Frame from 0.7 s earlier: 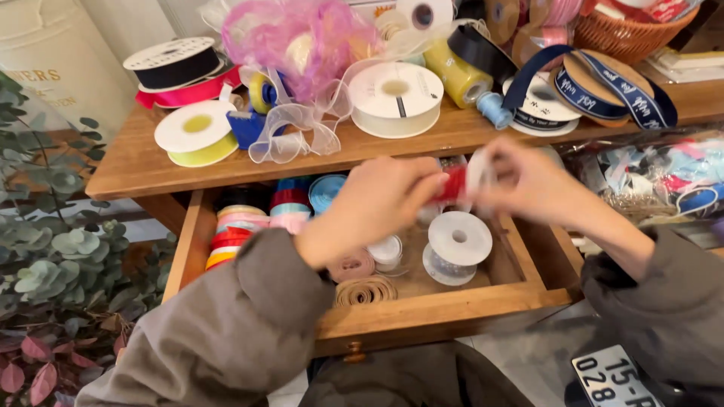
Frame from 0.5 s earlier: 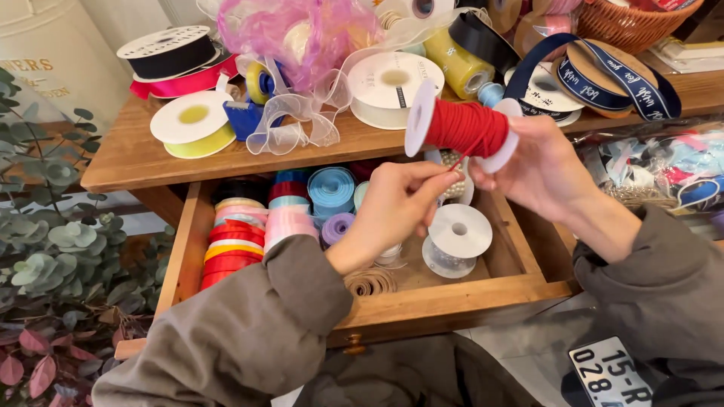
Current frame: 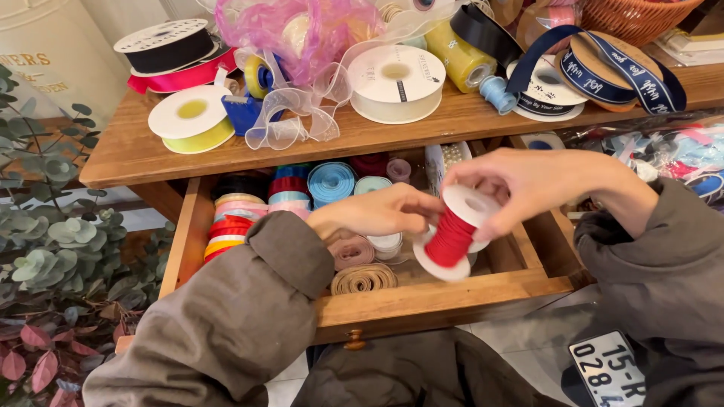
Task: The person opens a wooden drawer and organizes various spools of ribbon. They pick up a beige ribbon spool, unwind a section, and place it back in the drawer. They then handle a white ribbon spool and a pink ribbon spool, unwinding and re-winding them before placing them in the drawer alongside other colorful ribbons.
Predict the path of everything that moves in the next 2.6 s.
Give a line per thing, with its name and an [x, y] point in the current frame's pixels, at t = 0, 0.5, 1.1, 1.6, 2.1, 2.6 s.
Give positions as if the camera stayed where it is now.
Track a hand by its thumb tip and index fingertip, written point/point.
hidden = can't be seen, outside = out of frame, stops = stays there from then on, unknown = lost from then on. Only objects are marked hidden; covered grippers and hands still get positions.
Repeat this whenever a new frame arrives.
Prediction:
white spool of red cord: [455, 234] [424, 246] [460, 266] [482, 263] [481, 270] [481, 270]
white spool of clear silvery trim: [462, 237] [466, 240] [445, 225] [441, 226] [442, 238] [452, 239]
left hand: [422, 229]/[461, 219] [429, 267]/[428, 237] [459, 287]/[454, 267] [466, 283]/[468, 262] [411, 194]/[446, 168] [461, 185]/[456, 187]
right hand: [480, 241]/[449, 213] [474, 266]/[438, 215] [478, 245]/[436, 218] [454, 231]/[428, 217] [441, 260]/[423, 219] [439, 219]/[445, 212]

